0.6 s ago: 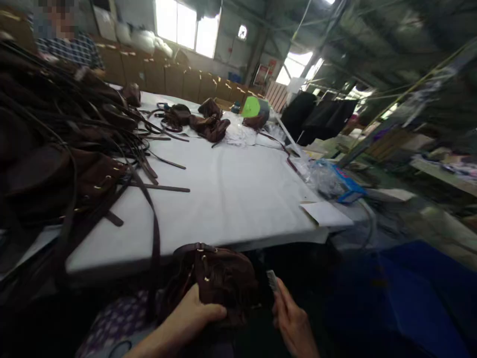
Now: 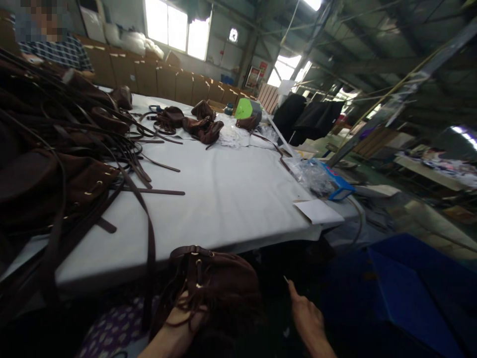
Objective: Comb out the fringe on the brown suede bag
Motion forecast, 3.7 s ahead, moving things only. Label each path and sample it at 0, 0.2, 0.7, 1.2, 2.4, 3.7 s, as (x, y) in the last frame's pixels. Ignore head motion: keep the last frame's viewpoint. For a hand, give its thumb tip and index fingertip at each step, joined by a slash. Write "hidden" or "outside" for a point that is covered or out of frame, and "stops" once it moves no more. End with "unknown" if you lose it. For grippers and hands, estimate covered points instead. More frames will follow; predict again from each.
brown suede fringed bag: (218, 288) (220, 287) (213, 284) (217, 292) (218, 296) (208, 297)
white plastic comb: (288, 282) (278, 283) (292, 291) (254, 274) (269, 308) (242, 271)
left hand: (212, 301)/(214, 297) (226, 304)/(232, 301) (210, 304)/(218, 279) (214, 323)/(223, 286) (200, 323)/(211, 296) (212, 298)/(207, 279)
right hand: (303, 304)/(289, 282) (288, 298)/(280, 274) (303, 311)/(292, 289) (278, 301)/(258, 272) (263, 317)/(260, 316) (250, 286)/(241, 266)

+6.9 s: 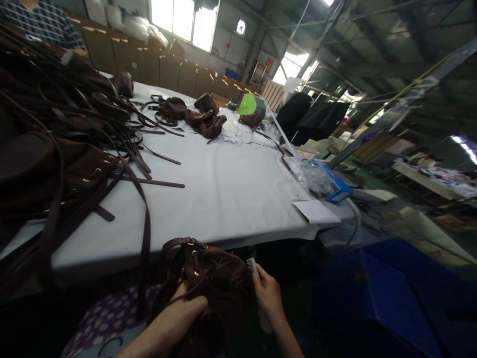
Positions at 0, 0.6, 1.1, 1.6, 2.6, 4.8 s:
brown suede fringed bag: (212, 293) (213, 286) (206, 288) (199, 284) hidden (212, 294)
white plastic comb: (256, 278) (266, 257) (229, 265) (229, 283) (272, 278) (254, 254)
left hand: (209, 296)/(209, 275) (201, 297)/(207, 277) (206, 293)/(213, 277) (206, 281)/(211, 266) unknown
right hand: (257, 269)/(253, 264) (278, 274)/(269, 263) (244, 281)/(233, 259) (243, 301)/(237, 278) (272, 287)/(271, 272) (277, 275)/(260, 253)

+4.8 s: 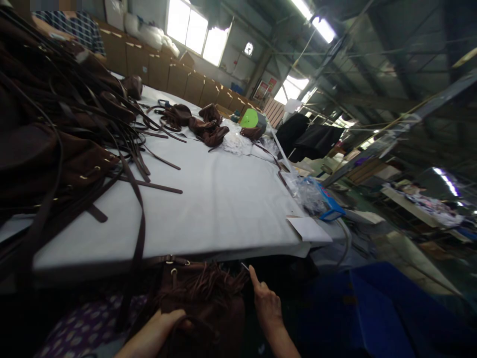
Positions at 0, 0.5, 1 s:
brown suede fringed bag: (201, 308) (192, 296) (180, 281)
white plastic comb: (246, 267) (252, 239) (230, 230)
right hand: (267, 291)/(252, 267) (258, 256)/(257, 239) (237, 242)/(233, 226)

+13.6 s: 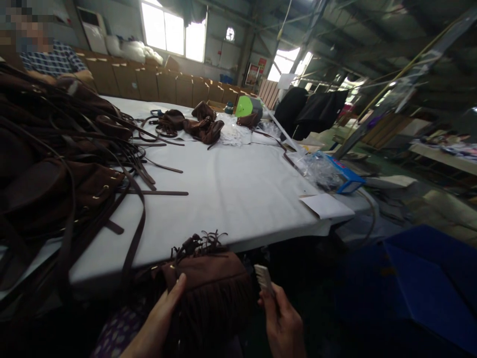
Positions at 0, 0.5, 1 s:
white plastic comb: (265, 283) (238, 294) (269, 279)
left hand: (187, 273)/(197, 271) (190, 268)/(195, 264) (200, 262)/(205, 260)
right hand: (265, 292)/(259, 289) (236, 295)/(228, 295) (275, 295)/(270, 271)

